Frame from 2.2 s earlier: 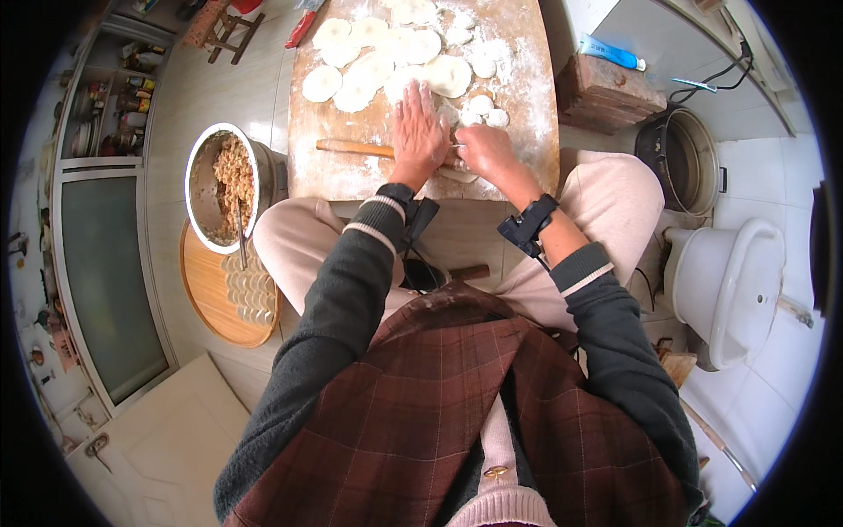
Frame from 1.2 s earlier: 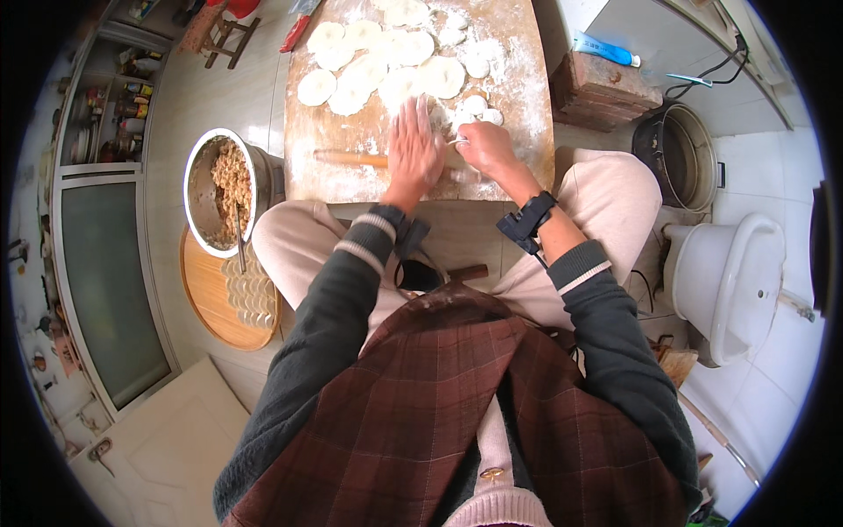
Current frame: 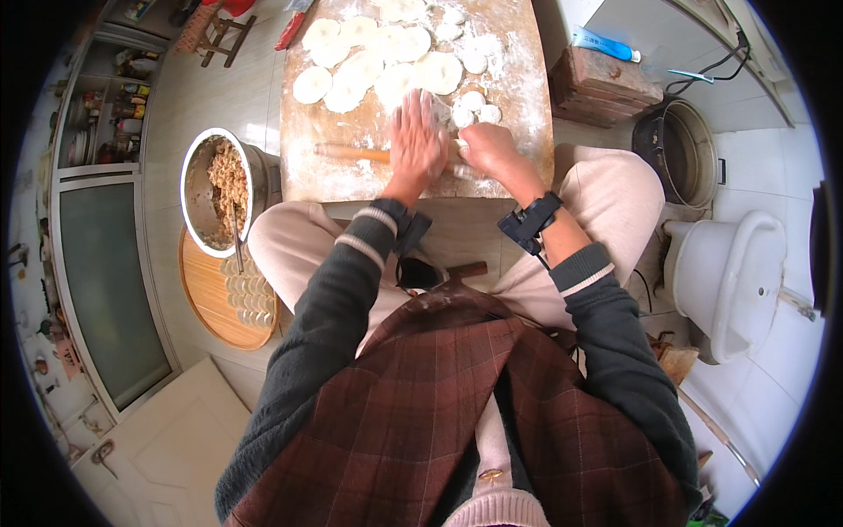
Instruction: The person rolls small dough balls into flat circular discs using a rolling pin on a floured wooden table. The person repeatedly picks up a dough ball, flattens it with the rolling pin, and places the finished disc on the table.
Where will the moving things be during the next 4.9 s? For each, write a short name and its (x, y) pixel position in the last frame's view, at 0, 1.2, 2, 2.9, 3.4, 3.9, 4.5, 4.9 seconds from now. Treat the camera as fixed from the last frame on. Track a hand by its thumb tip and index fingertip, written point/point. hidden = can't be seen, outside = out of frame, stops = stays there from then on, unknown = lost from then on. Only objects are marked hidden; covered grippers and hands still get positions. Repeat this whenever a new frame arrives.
wooden rolling pin: (393, 158) (402, 143) (388, 165) (354, 178) (358, 166) (360, 173) (360, 151) (359, 153)
white dough piece: (460, 148) (471, 141) (517, 80) stops
white dough piece: (490, 113) (490, 113) (490, 113) (424, 145) (418, 145) (419, 150) (420, 142) (422, 143)
left hand: (440, 134)/(423, 99) (451, 114)/(425, 84) (421, 153)/(408, 149) (385, 168)/(371, 142) (402, 140)/(383, 107) (403, 143)/(387, 110) (407, 128)/(386, 95) (409, 129)/(387, 96)
right hand: (465, 148)/(469, 144) (475, 144)/(479, 140) (495, 114)/(500, 107) (431, 145)/(434, 137) (424, 147)/(427, 143) (425, 146)/(427, 143) (427, 142)/(434, 142) (428, 147)/(435, 143)

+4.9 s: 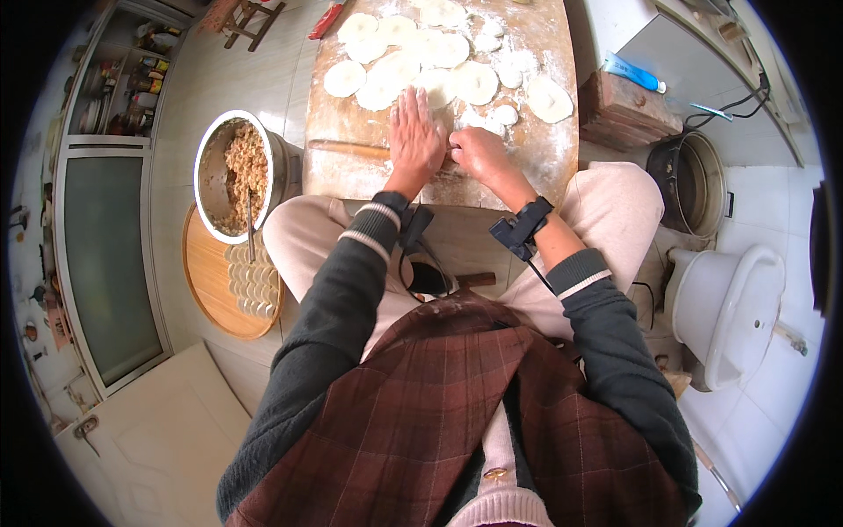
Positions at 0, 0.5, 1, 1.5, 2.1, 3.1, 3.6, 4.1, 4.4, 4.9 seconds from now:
wooden rolling pin: (386, 153) (388, 150) (391, 160) (391, 171) (393, 164) (396, 152) (397, 150) (398, 148) (401, 161) (405, 161)
white dough piece: (452, 150) (454, 147) (460, 149) (456, 162) (460, 160) (463, 150) (464, 148) (466, 148) (470, 154) (471, 153)
left hand: (438, 134)/(420, 99) (438, 133)/(419, 99) (438, 140)/(421, 105) (438, 146)/(424, 112) (444, 146)/(428, 109) (451, 132)/(431, 96) (454, 124)/(431, 90) (453, 124)/(432, 90) (453, 142)/(434, 105) (455, 140)/(437, 105)
right hand: (454, 154)/(461, 152) (457, 151)/(463, 151) (458, 150)/(465, 149) (463, 152)/(469, 151) (467, 153)/(471, 154) (467, 151)/(471, 147) (471, 146)/(474, 146) (469, 145)/(475, 142) (473, 150)/(477, 147) (477, 149)/(480, 147)

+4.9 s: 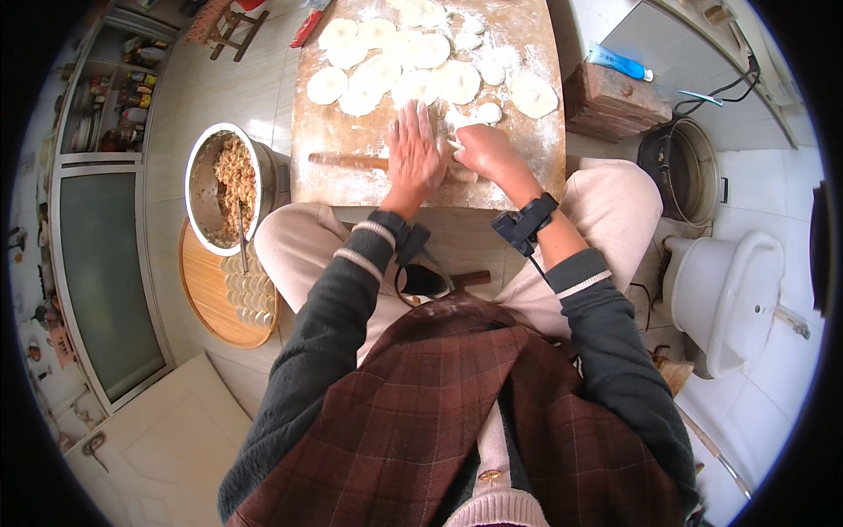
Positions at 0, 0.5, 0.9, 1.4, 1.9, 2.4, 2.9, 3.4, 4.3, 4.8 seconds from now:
wooden rolling pin: (391, 165) (390, 155) (393, 169) (401, 179) (400, 177) (361, 181) (356, 186) (347, 179) (346, 166) (356, 182)
white dough piece: (457, 153) (459, 151) (461, 157) (474, 123) (509, 22) stops
white dough piece: (489, 112) (489, 112) (489, 112) (488, 113) (487, 113) (430, 130) (395, 155) (381, 162) (384, 154) (389, 160)
left hand: (441, 141)/(420, 107) (446, 127)/(422, 94) (444, 146)/(424, 112) (439, 167)/(420, 132) (435, 161)/(423, 149) (384, 163)/(374, 146) (375, 161)/(359, 143) (359, 146)/(340, 132) (371, 138)/(348, 112) (375, 143)/(352, 118)
right hand: (463, 148)/(466, 146) (463, 146)/(469, 146) (467, 149)/(473, 149) (478, 105)/(485, 107) (495, 106)/(503, 102) (434, 130)/(437, 122) (399, 151)/(404, 145) (387, 158)/(388, 152) (389, 155)/(393, 152) (393, 151)/(397, 149)

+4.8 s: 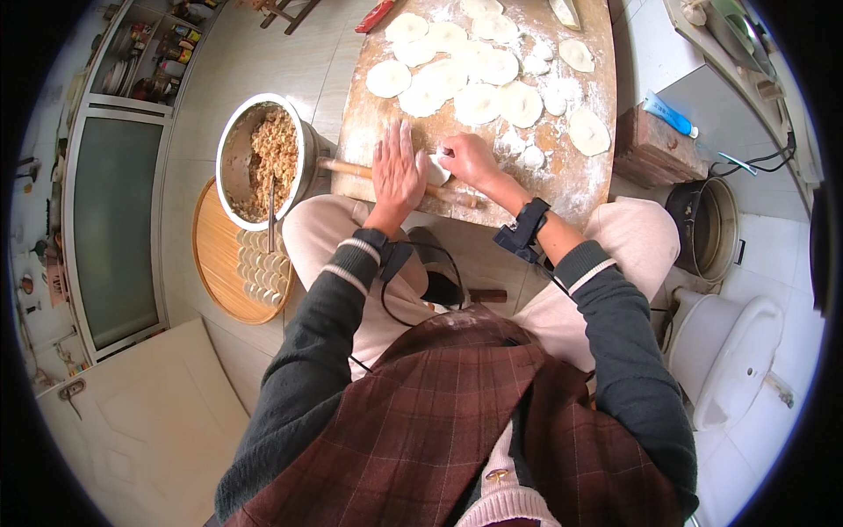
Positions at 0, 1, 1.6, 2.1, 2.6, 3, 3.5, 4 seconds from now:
wooden rolling pin: (399, 182) (399, 160) (403, 180) (405, 184) (407, 171) (409, 182) stops
white dough piece: (439, 167) (444, 157) (451, 167) (455, 166) (465, 165) (467, 169) stops
left hand: (426, 146)/(407, 117) (428, 136)/(406, 108) (432, 150)/(416, 116) (434, 158)/(419, 124) (443, 151)/(427, 112) (439, 164)/(427, 129) (446, 168)/(432, 132) (450, 167)/(436, 130)
right hand: (443, 159)/(446, 157) (446, 157)/(455, 154) (452, 152)/(460, 153) (462, 157)/(467, 154) (468, 161)/(476, 157) (471, 157)/(477, 155) (474, 150)/(481, 149) (482, 157)/(485, 152)

